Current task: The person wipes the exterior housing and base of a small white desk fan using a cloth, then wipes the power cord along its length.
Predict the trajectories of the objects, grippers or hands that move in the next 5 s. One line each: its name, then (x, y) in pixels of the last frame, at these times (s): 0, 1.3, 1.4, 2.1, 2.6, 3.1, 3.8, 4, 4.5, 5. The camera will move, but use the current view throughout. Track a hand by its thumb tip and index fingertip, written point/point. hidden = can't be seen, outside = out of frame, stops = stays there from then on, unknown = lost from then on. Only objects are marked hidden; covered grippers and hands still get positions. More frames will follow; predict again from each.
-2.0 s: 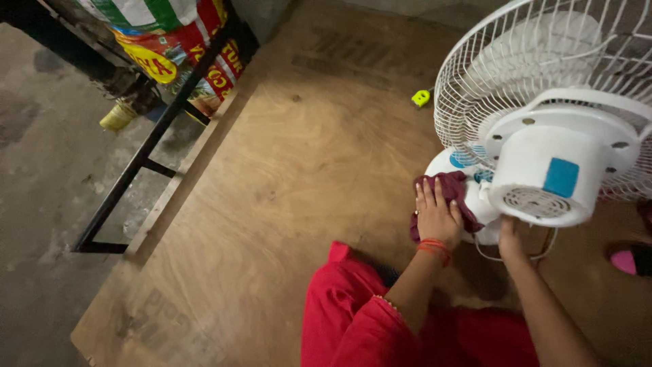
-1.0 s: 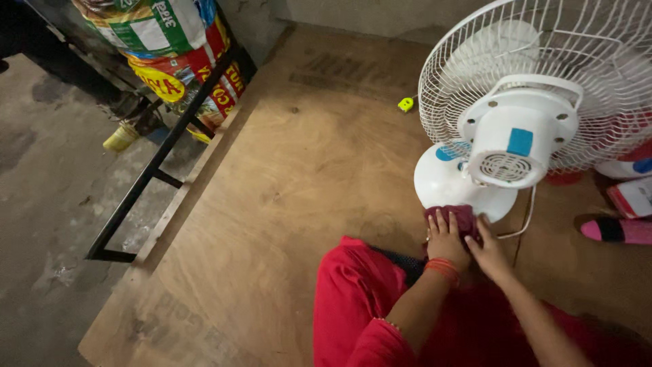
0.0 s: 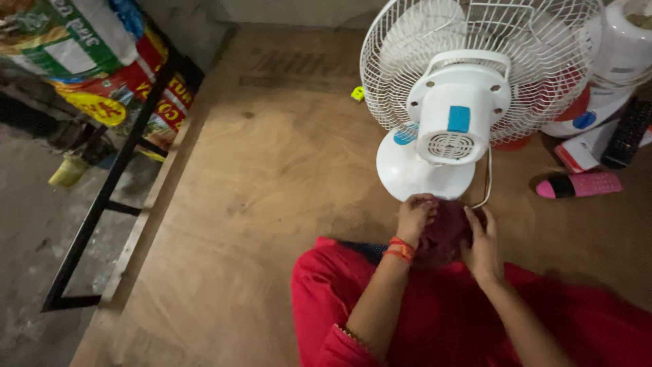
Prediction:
maroon cloth: (443, 231) (460, 232) (476, 223) (476, 223) (476, 223) (476, 223) (476, 223) (476, 223) (461, 215) (457, 217)
white power cord with yellow plug: (487, 196) (490, 193) (488, 195) (507, 175) (507, 175) (507, 175) (507, 175) (488, 199) (483, 189) (484, 191)
red lantern: (550, 117) (550, 117) (550, 117) (604, 81) (604, 95) (578, 119) (553, 149) stops
left hand: (431, 201)/(433, 196) (450, 200)/(454, 196) (457, 210)/(462, 200) (502, 153)/(495, 143) (535, 160)/(521, 129) (531, 161)/(528, 138) (440, 207)/(439, 191) (438, 211)/(433, 199) (430, 210)/(419, 210) (435, 211)/(438, 214)
right hand: (464, 240)/(468, 209) (469, 231)/(482, 206) (486, 212)/(500, 190) (527, 148)/(550, 119) (529, 154)/(553, 129) (533, 156)/(545, 145) (460, 219)/(476, 190) (437, 241)/(436, 201) (476, 213)/(472, 198) (461, 244)/(455, 207)

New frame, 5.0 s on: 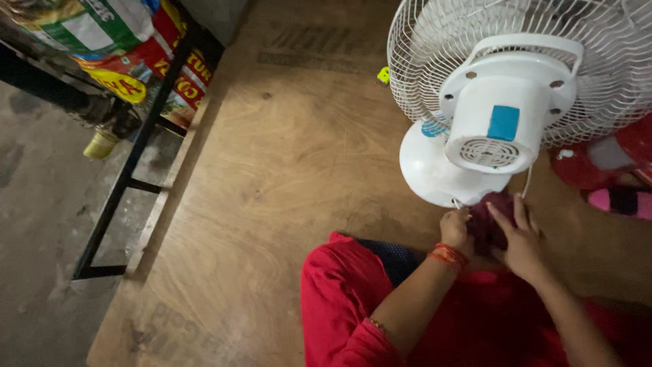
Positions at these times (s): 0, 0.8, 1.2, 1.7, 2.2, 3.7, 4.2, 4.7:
maroon cloth: (490, 221) (536, 190) (454, 211) (468, 203) (465, 181) (474, 210) (490, 208) (447, 187)
white desk fan: (496, 102) (496, 102) (496, 102) (492, 89) (485, 63) (476, 34) stops
white power cord with yellow plug: (526, 189) (519, 254) (536, 218) (531, 228) (533, 200) (516, 172) (507, 166) (521, 177)
left hand: (466, 206)/(469, 209) (470, 227)/(483, 230) (495, 242)/(492, 244) (481, 177)/(439, 144) (471, 152)/(434, 127) (472, 204)/(475, 195) (466, 191)/(479, 195) (477, 195)/(480, 194)
right hand: (492, 247)/(489, 206) (553, 197)/(557, 178) (458, 215)/(469, 189) (480, 181)/(462, 184) (454, 175)/(468, 159) (488, 198)/(490, 197) (501, 210)/(515, 196) (458, 182)/(465, 172)

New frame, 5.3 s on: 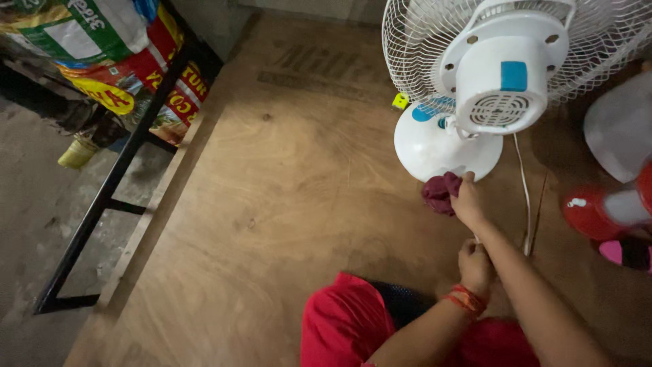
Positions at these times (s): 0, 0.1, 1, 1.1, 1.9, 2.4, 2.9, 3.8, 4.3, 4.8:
maroon cloth: (441, 193) (446, 196) (487, 257) (498, 270) (540, 296) (543, 277) (529, 271) (538, 274) (538, 276) (531, 286)
white power cord with yellow plug: (529, 219) (531, 222) (535, 225) (540, 231) (570, 226) (519, 219) (518, 205) (507, 215) (495, 203) (482, 201)
left hand: (483, 241)/(489, 240) (475, 241)/(477, 239) (477, 218)/(484, 219) (472, 218)/(478, 216) (502, 221)/(513, 228) (519, 222)/(530, 225) (541, 235)/(557, 237) (532, 232)/(547, 237) (514, 213)/(526, 210) (485, 191)/(497, 192)
right hand: (453, 189)/(464, 178) (456, 194)/(466, 185) (507, 275)/(510, 256) (521, 287)/(520, 257) (558, 309)/(559, 290) (560, 291)/(557, 267) (530, 264)/(518, 260) (541, 272)/(530, 268) (538, 272)/(528, 272) (531, 279)/(524, 274)

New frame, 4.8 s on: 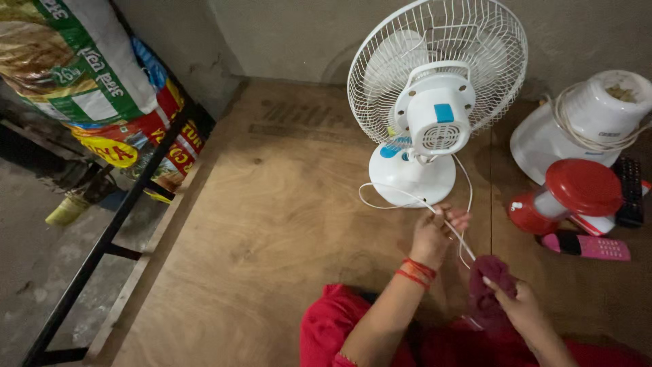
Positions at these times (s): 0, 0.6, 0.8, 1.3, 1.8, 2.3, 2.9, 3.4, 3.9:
white power cord with yellow plug: (440, 218) (431, 218) (445, 219) (418, 216) (441, 224) (448, 219) (441, 205) stops
left hand: (440, 209)/(450, 209) (435, 211)/(441, 207) (464, 230)/(472, 229) (422, 211)/(430, 204) (470, 236)/(477, 228) (483, 242)/(493, 238) (475, 237)/(484, 237) (451, 217)/(462, 213) (452, 220)/(464, 213)

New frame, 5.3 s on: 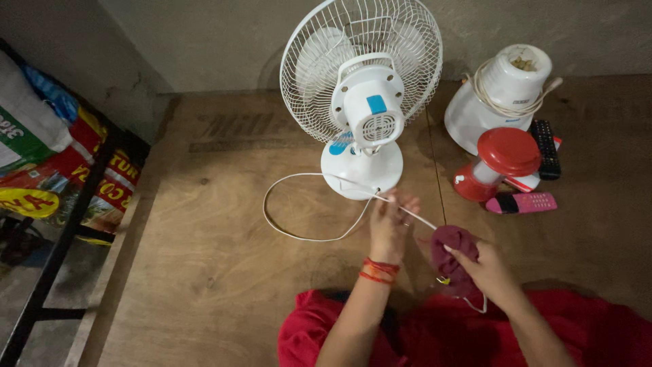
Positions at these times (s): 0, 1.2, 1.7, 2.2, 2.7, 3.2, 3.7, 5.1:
maroon cloth: (454, 258) (456, 246) (457, 251) (454, 249) (449, 250) (460, 231) (453, 245) (450, 243)
white power cord with yellow plug: (351, 186) (334, 189) (322, 202) (322, 200) (322, 196) (324, 200) (319, 214) (321, 242)
left hand: (391, 198)/(395, 192) (394, 197)/(402, 190) (384, 192)/(391, 183) (401, 199)/(406, 192) (423, 207)/(430, 202) (438, 217)/(450, 213) (408, 205)/(417, 205) (415, 221)/(434, 207)
right hand: (450, 253)/(449, 243) (451, 241)/(452, 238) (452, 246)/(452, 242) (449, 242)/(447, 239) (448, 246)/(445, 236) (465, 231)/(461, 228) (463, 236)/(462, 232) (444, 262)/(443, 247)

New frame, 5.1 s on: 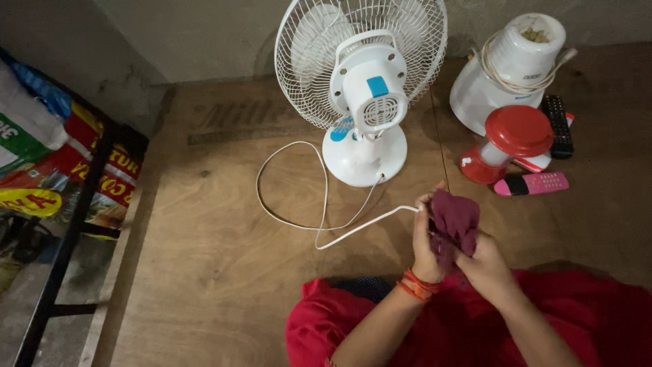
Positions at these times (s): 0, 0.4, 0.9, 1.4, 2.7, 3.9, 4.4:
maroon cloth: (453, 226) (475, 220) (542, 206) (563, 208) (580, 220) (601, 235) (542, 239)
white power cord with yellow plug: (322, 229) (336, 228) (363, 221) (366, 235) (381, 232) (427, 305) (411, 270)
left hand: (417, 206)/(437, 191) (459, 215)/(461, 225) (500, 206)/(505, 202) (564, 257)/(548, 251) (602, 242)/(576, 215) outside/(641, 183) outside/(627, 139)
right hand: (448, 246)/(447, 231) (480, 238)/(482, 232) (540, 217)/(544, 196) (563, 210)/(563, 199) (576, 218)/(575, 191) (639, 217)/(613, 190) (563, 182)/(548, 162)

